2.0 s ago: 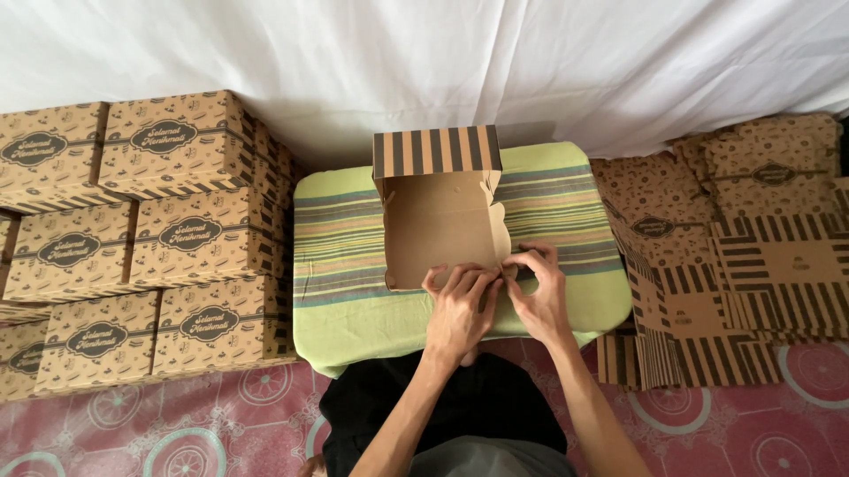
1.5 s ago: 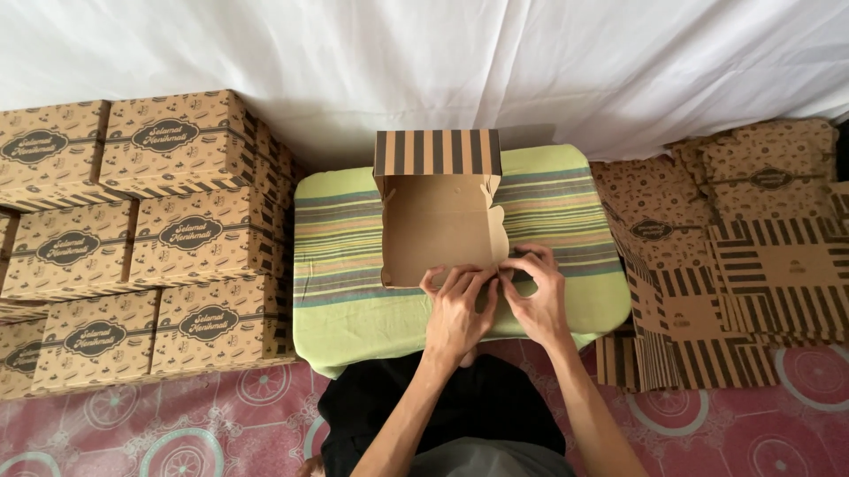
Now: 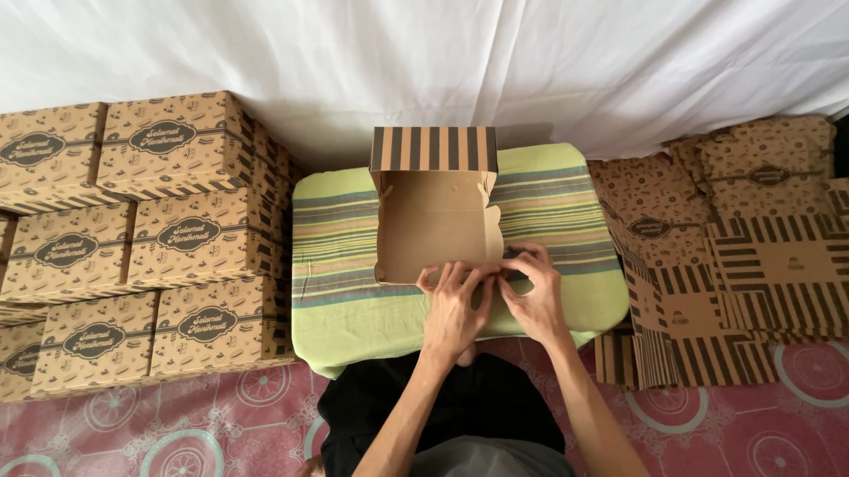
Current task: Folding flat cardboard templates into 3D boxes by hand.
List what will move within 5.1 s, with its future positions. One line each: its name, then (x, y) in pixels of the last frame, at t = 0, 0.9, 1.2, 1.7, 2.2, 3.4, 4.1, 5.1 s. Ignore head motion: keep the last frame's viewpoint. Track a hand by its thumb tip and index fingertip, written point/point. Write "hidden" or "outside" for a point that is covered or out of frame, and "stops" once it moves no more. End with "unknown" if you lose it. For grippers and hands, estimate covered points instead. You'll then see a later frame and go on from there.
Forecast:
left hand: (491, 281)/(500, 271) (493, 279)/(495, 270) (494, 278)/(494, 270) (488, 278)/(483, 251) (489, 276)/(490, 251) (491, 276)/(477, 230) (483, 272)/(479, 224) (422, 249)/(414, 205)

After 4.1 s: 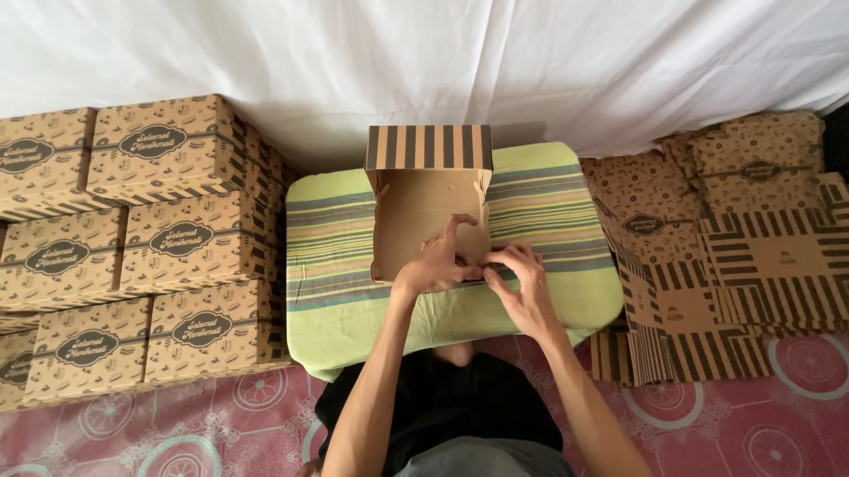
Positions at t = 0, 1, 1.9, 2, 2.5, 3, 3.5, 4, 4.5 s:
patterned cardboard box with striped sides: (430, 207) (435, 211) (485, 199) (492, 189) (455, 183) (435, 207) (435, 221) stops
left hand: (477, 272)/(473, 225) (416, 251)/(408, 207) (361, 245)/(347, 226) (350, 247)/(337, 228) (353, 241)/(327, 217) (376, 254)/(361, 229) (380, 258)/(365, 234) stops
right hand: (482, 268)/(479, 263) (481, 270)/(485, 282) (520, 264)/(570, 228) (546, 254)/(596, 230) (531, 137)/(535, 112) (509, 154)/(493, 129) (508, 192)/(493, 157) (504, 180)/(507, 161) (500, 197)/(497, 170)

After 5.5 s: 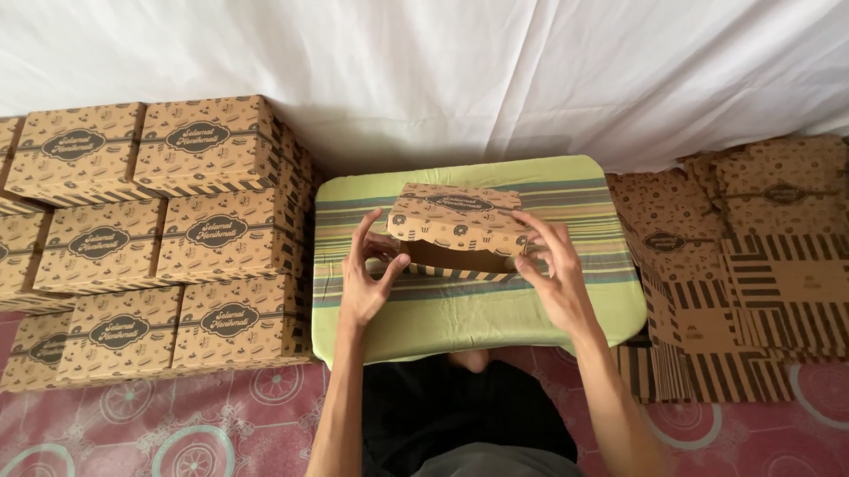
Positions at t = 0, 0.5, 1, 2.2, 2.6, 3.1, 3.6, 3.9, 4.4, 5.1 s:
patterned cardboard box with striped sides: (458, 229) (464, 232) (462, 229) (457, 228) (465, 231) (464, 241) (471, 242) (478, 241) (482, 253) (473, 240)
left hand: (409, 256)/(380, 210) (410, 258)/(403, 225) (396, 261)/(413, 232) (450, 259)/(449, 247) (476, 206)/(460, 179) (433, 223)/(402, 172) (455, 263)/(406, 221) (467, 264)/(405, 225) (474, 283)/(407, 255) (430, 246)/(398, 210)
right hand: (516, 257)/(513, 215) (511, 272)/(522, 239) (507, 280)/(513, 250) (501, 251)/(515, 215) (505, 255)/(514, 211) (499, 263)/(523, 206) (511, 255)/(529, 204) (522, 257)/(541, 206) (528, 253)/(543, 211) (522, 248)/(533, 208)

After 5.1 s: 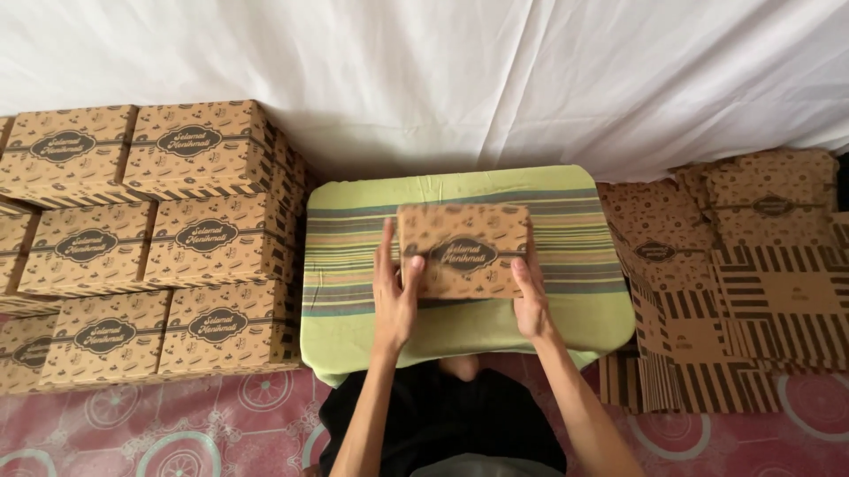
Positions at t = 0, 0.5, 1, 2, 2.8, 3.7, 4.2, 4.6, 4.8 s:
patterned cardboard box with striped sides: (464, 252) (428, 255) (107, 342) outside (7, 360) stops
flat printed cardboard box template: (667, 289) (667, 289) (667, 289) (667, 289) (667, 289) (667, 289) (667, 289) (650, 277) (653, 276)
left hand: (421, 257)/(390, 219) (435, 289)/(360, 271) (88, 377)/(30, 405) outside (175, 305)/(143, 298) (386, 286)/(373, 253) stops
right hand: (514, 259)/(525, 218) (513, 261)/(503, 216) (500, 267)/(477, 240) (477, 272)/(460, 258) (483, 269)/(472, 257) (616, 304)/(635, 277) (588, 321)/(605, 300) (595, 323)/(606, 304) (648, 323)/(649, 315)

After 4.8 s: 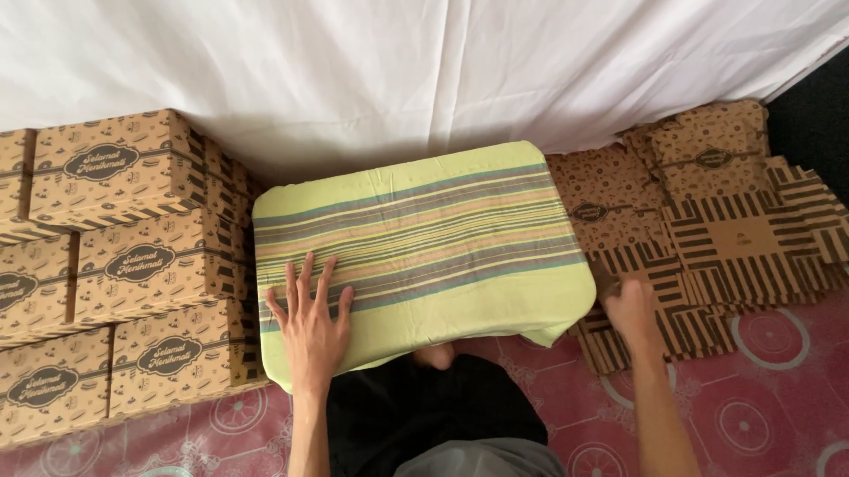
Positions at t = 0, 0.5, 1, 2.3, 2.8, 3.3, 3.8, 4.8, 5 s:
flat printed cardboard box template: (614, 246) (622, 232) (631, 230) (627, 198) (457, 214) (438, 234) (407, 254) (411, 252) (415, 250)
left hand: (352, 292)/(332, 257) (352, 291)/(330, 259) (353, 292)/(331, 257) (353, 294)/(331, 262) (354, 293)/(336, 265) (355, 300)/(350, 271) (372, 347)/(380, 310) (470, 326)/(453, 278) (450, 326)/(450, 284)
right hand: (615, 291)/(615, 284) (642, 273)/(657, 278) (672, 257)/(671, 263) (802, 176)/(784, 150) (543, 214)/(548, 212) (519, 236)/(518, 225) (500, 265)/(485, 242) (504, 305)/(471, 277) (494, 302)/(470, 279)

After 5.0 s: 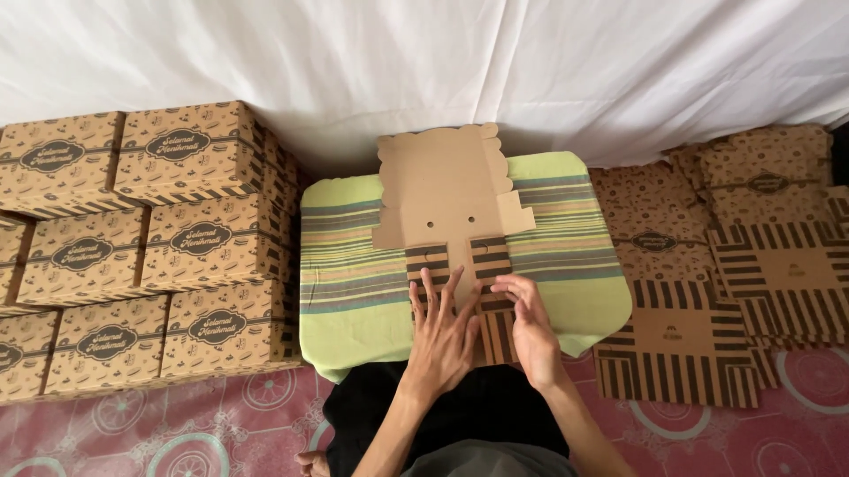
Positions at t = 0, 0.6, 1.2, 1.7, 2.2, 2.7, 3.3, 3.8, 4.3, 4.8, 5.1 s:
left hand: (475, 323)/(479, 281) (486, 322)/(474, 279) (474, 311)/(471, 269) (470, 270)/(451, 232) (475, 360)/(445, 310) (436, 381)/(444, 349) (410, 298)/(428, 285) (394, 297)/(414, 285) (401, 296)/(387, 275) (405, 296)/(386, 276) (408, 300)/(386, 278)
right hand: (522, 303)/(500, 278) (500, 345)/(500, 292) (490, 297)/(487, 255) (490, 300)/(485, 259) (484, 302)/(490, 259) (501, 366)/(515, 300) (521, 272)/(516, 239) (458, 335)/(451, 316) (422, 316)/(403, 296) stops

